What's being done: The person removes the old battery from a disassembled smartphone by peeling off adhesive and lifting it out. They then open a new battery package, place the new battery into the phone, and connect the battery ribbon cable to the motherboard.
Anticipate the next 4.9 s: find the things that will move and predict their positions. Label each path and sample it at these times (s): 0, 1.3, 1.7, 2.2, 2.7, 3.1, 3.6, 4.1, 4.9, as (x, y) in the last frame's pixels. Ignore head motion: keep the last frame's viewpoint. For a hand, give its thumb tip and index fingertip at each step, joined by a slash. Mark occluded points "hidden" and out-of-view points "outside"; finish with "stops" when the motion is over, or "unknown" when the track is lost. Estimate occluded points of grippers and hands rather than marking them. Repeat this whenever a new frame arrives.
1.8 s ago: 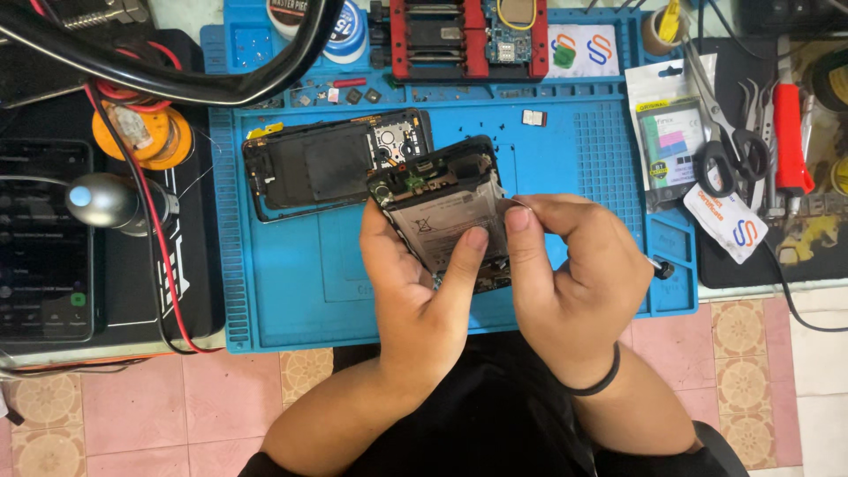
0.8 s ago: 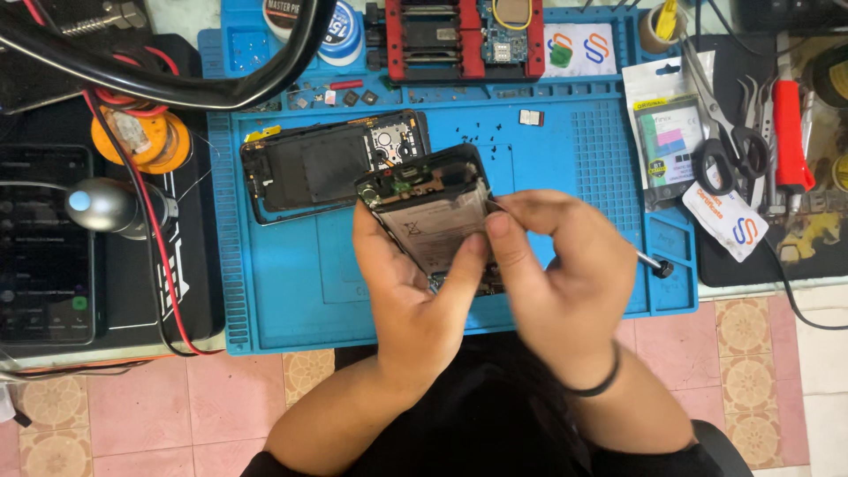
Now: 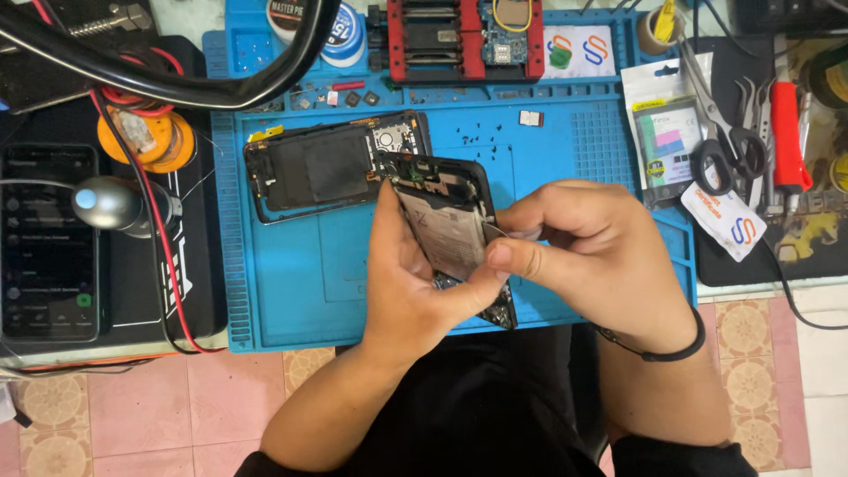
opened phone chassis with motherboard: (448, 236) (439, 233) (441, 232) (432, 236) (447, 229) (498, 200) (507, 275) (513, 344) (498, 405)
old silver-white battery: (445, 236) (434, 230) (434, 230) (424, 234) (422, 217) (472, 201) (507, 298) (520, 368) (504, 426)
white pry pick: (496, 231) (467, 214) (467, 206) (554, 198) (622, 191) stops
left hand: (504, 267)/(445, 177) (476, 251)/(437, 178) (477, 245)/(439, 174) (466, 247)/(405, 167) (448, 222)/(402, 183) (337, 254)/(415, 187) (495, 336)/(501, 228) (523, 429)/(496, 286) outside/(499, 343)
right hand: (498, 258)/(504, 239) (471, 226)/(480, 225) (469, 214)/(476, 208) (561, 203)/(571, 193) (571, 267)/(571, 228) (572, 241)/(563, 213) (577, 213)/(565, 151) (530, 390)/(518, 262) (512, 461)/(507, 318)

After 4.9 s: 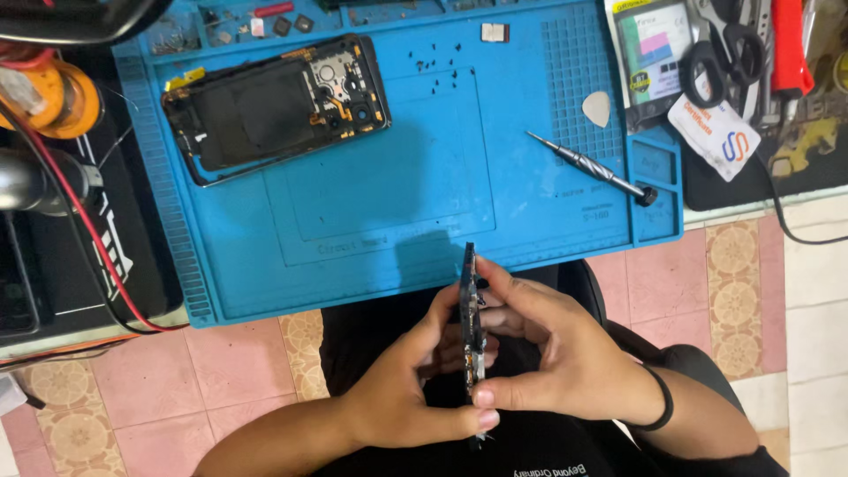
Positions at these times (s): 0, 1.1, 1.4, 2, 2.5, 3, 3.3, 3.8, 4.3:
opened phone chassis with motherboard: (473, 344) (466, 355) (464, 356) (462, 355) (402, 323) (432, 349) (416, 351) (431, 270) (447, 255)
old silver-white battery: (480, 364) (477, 382) (479, 383) (479, 385) (435, 351) (446, 373) (489, 376) (525, 298) (536, 278)
left hand: (485, 422)/(474, 285) (472, 439)/(465, 293) (472, 441)/(463, 293) (469, 442)/(458, 293) (432, 408)/(425, 273) (444, 437)/(444, 307) (420, 425)/(440, 343) (406, 312)/(444, 258) (418, 286)/(468, 241)
right hand: (487, 396)/(478, 259) (479, 415)/(472, 276) (482, 416)/(471, 276) (481, 418)/(468, 278) (430, 410)/(443, 236) (444, 420)/(440, 268) (488, 386)/(460, 297) (533, 292)/(512, 252) (557, 288)/(535, 254)

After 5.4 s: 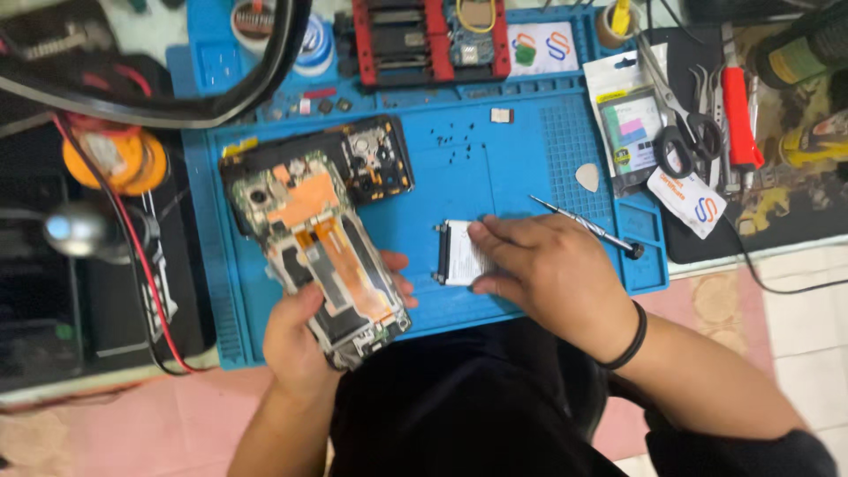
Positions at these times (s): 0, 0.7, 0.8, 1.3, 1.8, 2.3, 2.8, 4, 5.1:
opened phone chassis with motherboard: (325, 258) (330, 265) (333, 266) (343, 265) (351, 263) (348, 261) (420, 243) (462, 280) (462, 280)
old silver-white battery: (477, 253) (492, 205) (496, 139) (384, 31) (313, 19) (320, 48) stops
plastic battery pouch: (628, 119) (628, 119) (628, 119) (628, 119) (628, 119) (628, 119) (628, 119) (628, 119) (666, 123)
new battery with green stripe: (631, 133) (631, 133) (631, 133) (631, 133) (631, 133) (631, 133) (631, 133) (631, 133) (668, 137)
blue adhesive strip sheet: (631, 130) (631, 130) (631, 130) (631, 130) (631, 130) (631, 130) (631, 130) (631, 130) (652, 140)
black-handled scissors: (677, 117) (677, 117) (677, 117) (677, 117) (677, 117) (677, 117) (677, 117) (697, 118) (763, 148)
left hand: (305, 289)/(367, 244) (317, 285)/(371, 244) (322, 286)/(375, 244) (330, 281)/(380, 242) (339, 284)/(384, 238) (343, 286)/(374, 236) (420, 349)/(422, 247) (337, 353)/(306, 278) (413, 327)/(401, 237)
right hand: (479, 294)/(472, 232) (494, 254)/(506, 170) (486, 197)/(520, 128) (346, 63)/(414, 31) (290, 65)/(349, 18) (296, 68)/(361, 67) (459, 327)/(453, 213) (673, 120)/(687, 104) (695, 71)/(699, 64)

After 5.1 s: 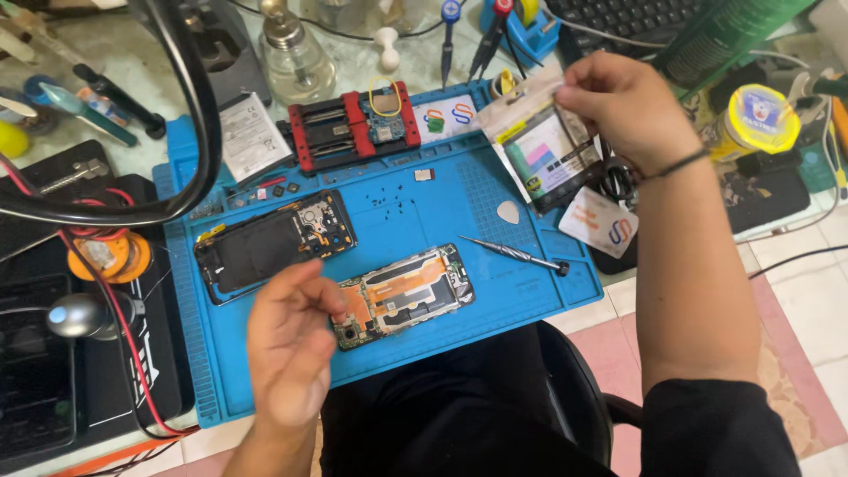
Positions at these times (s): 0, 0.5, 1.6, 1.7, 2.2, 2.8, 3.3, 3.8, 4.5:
plastic battery pouch: (541, 143) (481, 162) (408, 257) (401, 249) (402, 278) (395, 255) (405, 252) (410, 222) (431, 275)
new battery with green stripe: (546, 154) (478, 202) (398, 268) (390, 259) (381, 285) (375, 256) (381, 252) (397, 213) (415, 255)
blue adhesive strip sheet: (538, 159) (459, 223) (391, 261) (380, 258) (377, 280) hidden hidden hidden hidden
left hand: (324, 342)/(313, 267) (433, 215)/(418, 154) (391, 260)/(392, 238) (377, 254)/(374, 223) (386, 262)/(381, 236) (375, 235)/(364, 202) (387, 237)/(363, 200) (424, 300)/(411, 285) (424, 314)/(420, 305)
right hand: (561, 100)/(565, 94) (564, 128)/(559, 119) (456, 211)/(451, 212) (454, 210)/(452, 211) (461, 247)/(433, 240) (459, 240)/(438, 233) (460, 237)/(460, 247) (442, 272)/(447, 279) (457, 300)/(465, 301)

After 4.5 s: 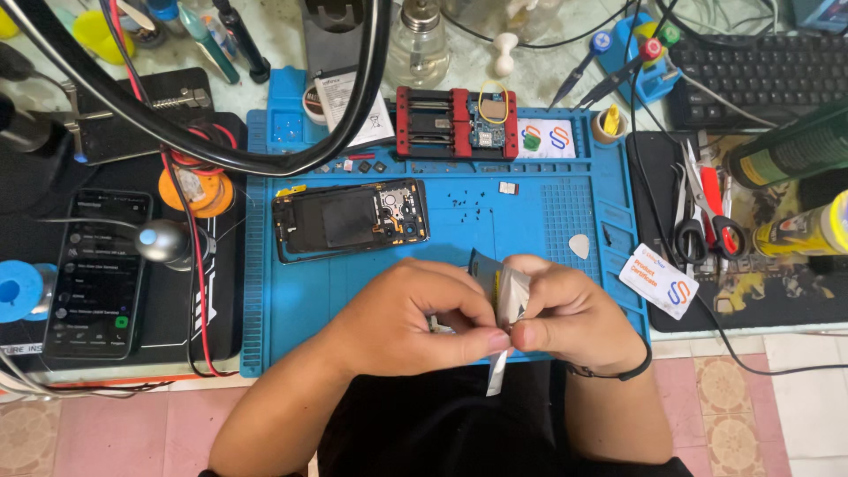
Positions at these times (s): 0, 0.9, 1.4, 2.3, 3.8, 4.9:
plastic battery pouch: (501, 307) (499, 270) (493, 269) (513, 250) (496, 240) (659, 143)
new battery with green stripe: (486, 281) (497, 255) (499, 241) hidden (513, 239) (755, 278)
blue adhesive strip sheet: hidden hidden hidden hidden (494, 236) (744, 273)
left hand: (494, 347)/(490, 337) (495, 312)/(485, 311) (491, 272)/(495, 263) (514, 261)/(509, 236) (427, 209)/(431, 221) (679, 174)/(612, 131)
right hand: (521, 339)/(525, 339) (512, 285)/(511, 276) (499, 271)/(503, 267) (535, 264)/(528, 251) (562, 259)/(550, 242) (824, 296)/(812, 287)

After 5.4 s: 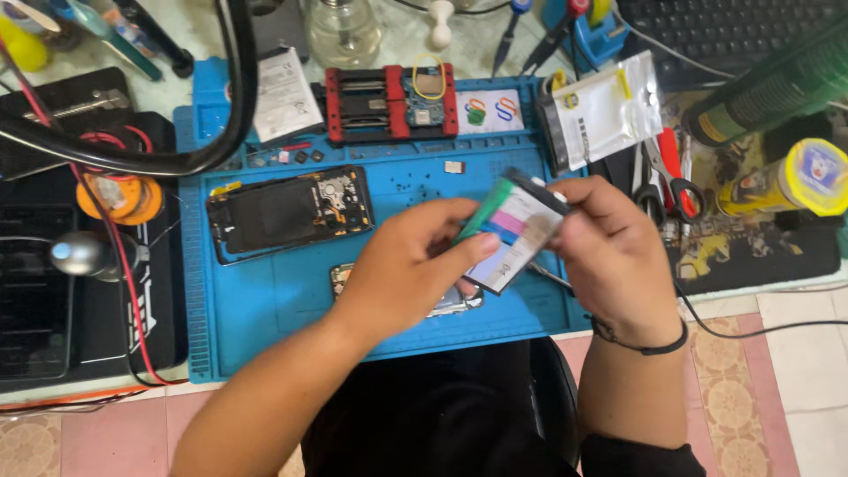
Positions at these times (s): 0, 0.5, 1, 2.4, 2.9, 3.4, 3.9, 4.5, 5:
new battery with green stripe: (511, 232) (481, 215) (613, 216) (445, 295) (437, 320) (433, 314) (426, 331) (435, 262) (416, 282)
blue adhesive strip sheet: (496, 236) (456, 226) (487, 182) (503, 171) stops
left hand: (495, 246)/(501, 221) (441, 224)/(452, 215) (495, 204)/(486, 182) (431, 302)/(447, 277) (428, 320)/(447, 304) (427, 316)/(443, 300) (426, 330)/(436, 316) (402, 312)/(393, 266) (466, 432)/(467, 356)
right hand: (566, 223)/(553, 202) (511, 217)/(518, 190) (642, 225)/(653, 211) (482, 281)/(486, 241) (487, 307)/(487, 282) (482, 299)/(484, 271) (461, 308)/(471, 291) (467, 280)/(478, 242) (432, 267)/(419, 252)

